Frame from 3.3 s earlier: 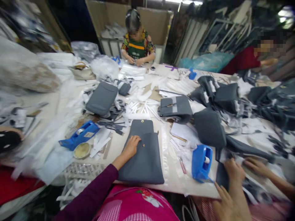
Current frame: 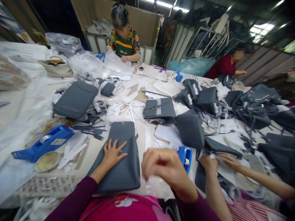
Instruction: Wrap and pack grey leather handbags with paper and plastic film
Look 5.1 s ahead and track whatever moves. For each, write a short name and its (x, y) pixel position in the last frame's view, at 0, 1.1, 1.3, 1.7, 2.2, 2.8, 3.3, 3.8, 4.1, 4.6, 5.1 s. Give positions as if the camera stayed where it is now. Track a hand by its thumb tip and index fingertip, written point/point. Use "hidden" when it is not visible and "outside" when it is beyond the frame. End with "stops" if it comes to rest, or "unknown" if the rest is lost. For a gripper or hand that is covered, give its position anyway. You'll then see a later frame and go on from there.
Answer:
translucent white paper sheet: (166, 134) (165, 133) (166, 133) (167, 134) (142, 130) (121, 147) (123, 148) (124, 148) (119, 146) (120, 147) (120, 152)
left hand: (125, 154)/(125, 143) (126, 153)/(126, 142) (126, 153)/(126, 142) (126, 153)/(125, 142) (121, 151)/(121, 143) (115, 148)/(116, 142) (109, 144)/(115, 145) (104, 148)/(105, 142) (104, 148)/(103, 142) (98, 151)/(99, 143) (113, 139)/(117, 139)
right hand: (165, 153)/(165, 155) (176, 139)/(174, 138) (178, 137)/(176, 136) (178, 134)/(177, 134) (140, 131)/(141, 131) (121, 159)/(116, 150) (124, 137)/(120, 137) (146, 135)/(140, 138) (117, 144)/(115, 139) (115, 150)/(113, 142) (117, 147)/(116, 140)

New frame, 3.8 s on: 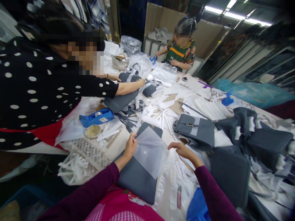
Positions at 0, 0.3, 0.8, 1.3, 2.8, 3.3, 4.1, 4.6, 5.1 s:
translucent white paper sheet: (150, 151) (147, 147) (146, 147) (145, 152) (144, 153) (144, 154) (147, 156) stops
white foam tube: hidden hidden hidden (152, 121) (152, 121) (152, 121) (146, 132) (167, 120) (167, 113)
left hand: (135, 142)/(137, 137) (135, 142)/(136, 136) (130, 142)/(133, 136) (143, 137)/(146, 138) (139, 135)/(140, 136) (150, 149)/(151, 140) (152, 151)/(148, 139) stops
right hand: (177, 151)/(170, 150) (148, 146)/(148, 139) (143, 149)/(143, 140) (145, 147)/(145, 140) (150, 144)/(148, 140) (155, 141)/(154, 142) (154, 136)/(151, 133) (166, 128)/(165, 125) (167, 122)/(167, 119)

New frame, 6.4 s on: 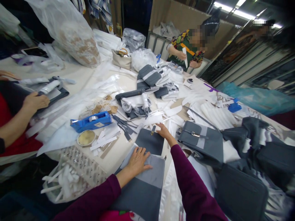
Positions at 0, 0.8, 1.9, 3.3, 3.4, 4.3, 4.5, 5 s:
grey leather handbag with gold clasp: (142, 175) (139, 188) (131, 200) (135, 189) (134, 191) (141, 197) stops
translucent white paper sheet: (147, 168) (147, 168) (147, 168) (139, 168) (136, 169) (144, 173) (142, 173) hidden
left hand: (152, 168)/(150, 154) (147, 171)/(148, 157) (137, 174)/(136, 154) (133, 172)/(136, 152) (133, 171)/(135, 151) (142, 173)/(145, 166) (141, 173)/(145, 166) (141, 172)/(146, 170)
right hand: (157, 132)/(155, 126) (152, 169)/(149, 165) (145, 172)/(148, 173) (141, 171)/(141, 170) (141, 171)/(140, 169) (151, 169)/(147, 167) (149, 168)/(146, 166) (147, 175)/(143, 172)

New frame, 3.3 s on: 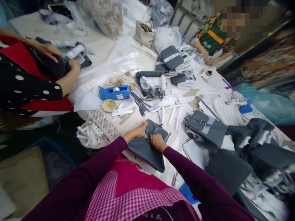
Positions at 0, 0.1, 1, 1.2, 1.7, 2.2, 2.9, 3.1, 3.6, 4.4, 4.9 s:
translucent white paper sheet: (148, 138) (146, 137) (153, 141) (152, 141) hidden hidden (153, 142) (153, 142) (152, 142) (152, 141) hidden
left hand: (145, 138)/(148, 124) (145, 137)/(148, 123) (152, 139)/(156, 135) stops
right hand: (151, 138)/(151, 138) (152, 138)/(150, 137) (160, 138)/(157, 136) (158, 137)/(156, 136) (157, 141)/(153, 139) (158, 141)/(155, 138) (158, 141)/(155, 136) (158, 140)/(154, 139) (155, 140)/(152, 138) (157, 138)/(157, 136) (157, 137)/(156, 137)

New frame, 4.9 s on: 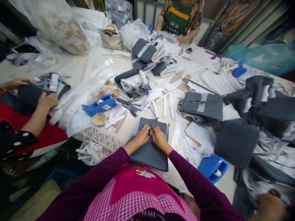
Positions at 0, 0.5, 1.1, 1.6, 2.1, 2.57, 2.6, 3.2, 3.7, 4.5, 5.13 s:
left hand: (148, 137)/(151, 132) (148, 137)/(153, 133) (149, 137)/(153, 133) (148, 137)/(152, 133) (149, 137)/(152, 133) (148, 137)/(152, 132) (148, 137)/(152, 132) (148, 137)/(152, 130) (147, 137)/(152, 128) (151, 129)/(151, 129) (152, 127)/(152, 127)
right hand: (153, 133)/(152, 133) (154, 134)/(155, 135) (156, 134)/(155, 135) (153, 133)/(153, 134) (156, 130)/(154, 129) (153, 129)/(152, 130) (153, 129)/(152, 130) (151, 127)/(154, 132) (151, 129)/(152, 130) (155, 129)/(152, 130) (154, 133)/(154, 129)

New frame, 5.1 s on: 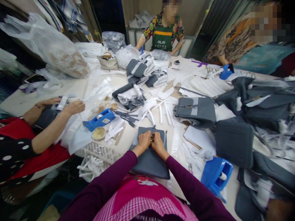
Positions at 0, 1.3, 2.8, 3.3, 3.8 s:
grey leather handbag with gold clasp: (150, 155) (152, 154) (146, 152) (141, 150) (146, 155)
left hand: (150, 135)/(150, 135) (106, 198)/(107, 197) (143, 143)/(147, 137) unknown

